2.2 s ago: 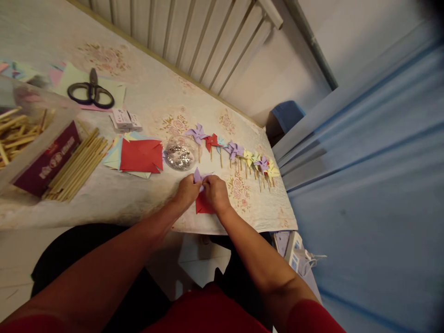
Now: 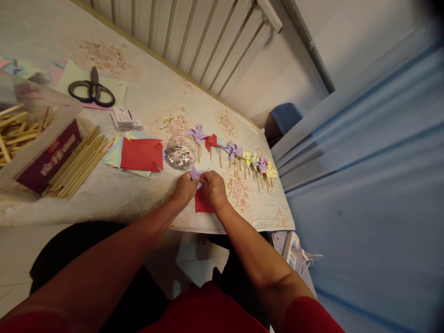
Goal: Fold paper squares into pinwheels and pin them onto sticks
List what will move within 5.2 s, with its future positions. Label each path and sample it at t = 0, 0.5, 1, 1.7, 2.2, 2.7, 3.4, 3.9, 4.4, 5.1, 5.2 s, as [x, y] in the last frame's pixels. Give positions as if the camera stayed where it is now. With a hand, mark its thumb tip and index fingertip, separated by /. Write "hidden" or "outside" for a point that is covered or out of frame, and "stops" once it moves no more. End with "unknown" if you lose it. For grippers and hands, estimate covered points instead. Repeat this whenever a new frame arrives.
right hand: [203, 179]/[201, 184] [203, 179]/[201, 183] [203, 178]/[201, 183] [201, 178]/[200, 184] [201, 179]/[203, 181] [201, 178]/[204, 180] [205, 181]/[208, 183] [212, 179]/[213, 179] [221, 195]/[218, 187] [192, 197]/[196, 182] [191, 197]/[196, 181]

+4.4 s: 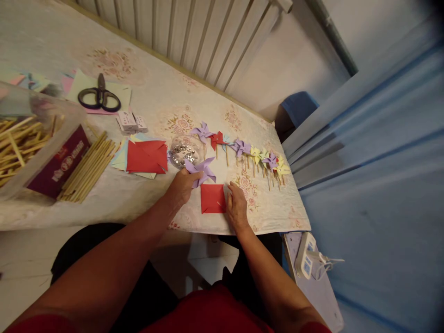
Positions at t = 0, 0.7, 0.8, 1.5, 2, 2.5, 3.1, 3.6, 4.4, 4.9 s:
purple paper pinwheel: [202, 171] [202, 177] [197, 181] [186, 189] [185, 188] [185, 189] [179, 196] [106, 271] [99, 279] [101, 276]
left hand: [205, 173]/[201, 169] [204, 182]/[201, 178] [201, 186]/[195, 185] [192, 192]/[188, 187] [190, 192]/[187, 187] [190, 191]/[186, 187] [185, 199]/[179, 194] [113, 279]/[108, 269] [106, 285]/[97, 277] [106, 282]/[99, 275]
right hand: [228, 195]/[224, 187] [198, 197]/[202, 182] [197, 197]/[202, 181] [197, 203]/[205, 185] [202, 205]/[211, 187] [204, 213]/[212, 193] [200, 214]/[206, 196] [179, 212]/[171, 206] [105, 194]/[96, 191] [90, 192]/[72, 183]

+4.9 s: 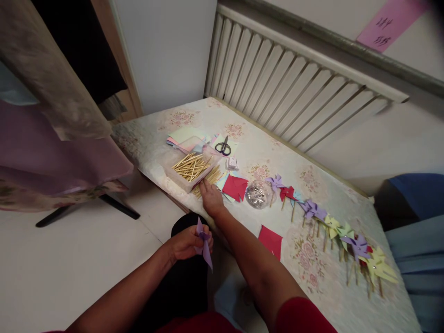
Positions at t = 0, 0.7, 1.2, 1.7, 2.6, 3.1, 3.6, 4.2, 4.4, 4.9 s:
thin wooden stick: hidden hidden hidden hidden [207, 190] [205, 194] [232, 205] [280, 271] [292, 276] [296, 280]
left hand: [206, 245]/[202, 240] [205, 248]/[202, 240] [205, 248]/[203, 239] [206, 247]/[203, 239] [205, 247]/[203, 240] [205, 248]/[206, 238] [207, 249]/[208, 240] [211, 243]/[211, 235] [213, 244]/[212, 233] [213, 243]/[212, 231]
right hand: [204, 193]/[200, 184] [204, 192]/[201, 188] [205, 192]/[201, 185] [205, 191]/[201, 185] [204, 193]/[202, 194] [203, 197]/[200, 199] [236, 208]/[234, 206] [282, 254]/[279, 239] [295, 261]/[290, 251] [300, 261]/[295, 267]

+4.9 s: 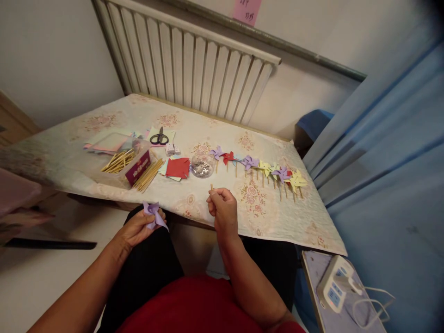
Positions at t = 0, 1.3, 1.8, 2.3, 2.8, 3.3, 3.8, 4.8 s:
purple paper pinwheel: [154, 215] [154, 215] [154, 215] [153, 215] [153, 214] [154, 215] [154, 214] [170, 211]
thin wooden stick: [212, 205] [212, 208] [211, 209] [211, 212] [211, 215] [211, 216] [211, 218] [210, 221]
left hand: [157, 219]/[156, 211] [158, 220]/[158, 211] [157, 219]/[156, 211] [157, 219]/[156, 212] [157, 218]/[157, 212] [157, 218]/[156, 212] [156, 218]/[156, 212] [172, 212]/[168, 213]
right hand: [211, 191]/[212, 197] [211, 193]/[211, 197] [210, 193]/[209, 194] [209, 193]/[209, 194] [209, 192]/[209, 196] [208, 195]/[208, 194] [209, 195]/[206, 194] [205, 201]/[203, 196]

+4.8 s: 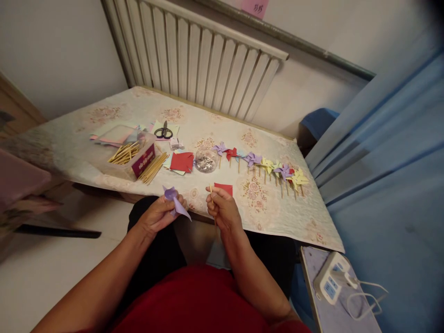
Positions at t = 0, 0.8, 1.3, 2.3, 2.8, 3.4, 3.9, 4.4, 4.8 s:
purple paper pinwheel: [176, 202] [189, 201] [188, 204] [187, 201] [188, 200] [187, 199] [189, 200] [188, 201] [185, 204]
thin wooden stick: [214, 213] [210, 227] [205, 227] [203, 225] stops
left hand: [178, 203]/[173, 203] [193, 199]/[187, 199] [192, 199]/[186, 200] [191, 197]/[185, 200] [192, 195]/[186, 199] [193, 197]/[187, 198] [196, 201]/[189, 196] [195, 203]/[190, 200] [190, 205]/[187, 203]
right hand: [210, 193]/[208, 189] [203, 201]/[206, 203] [198, 203]/[200, 206] [194, 202]/[197, 206] [193, 202]/[197, 204] [193, 203]/[197, 205] [192, 205]/[196, 208] [192, 207]/[196, 210] [190, 209]/[193, 211]

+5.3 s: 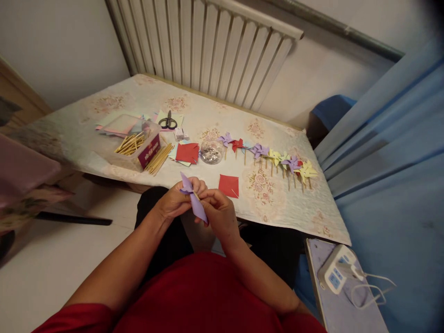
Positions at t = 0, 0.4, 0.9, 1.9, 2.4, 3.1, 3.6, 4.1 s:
purple paper pinwheel: [191, 193] [191, 193] [191, 194] [192, 194] [192, 192] [195, 180] [201, 178] [210, 175]
thin wooden stick: [207, 216] [206, 215] [206, 214] [207, 214] [206, 211] [211, 202] [214, 201] [221, 198]
left hand: [197, 197]/[193, 194] [198, 196]/[193, 192] [199, 195]/[192, 193] [199, 196]/[194, 193] [198, 195]/[194, 192] [200, 181]/[196, 178] [199, 175]/[198, 177] [195, 172]/[198, 183]
right hand: [198, 201]/[199, 198] [199, 200]/[196, 196] [200, 200]/[195, 197] [200, 201]/[196, 197] [200, 201]/[198, 197] [216, 210]/[215, 211] [217, 208]/[219, 212] [224, 206]/[224, 209]

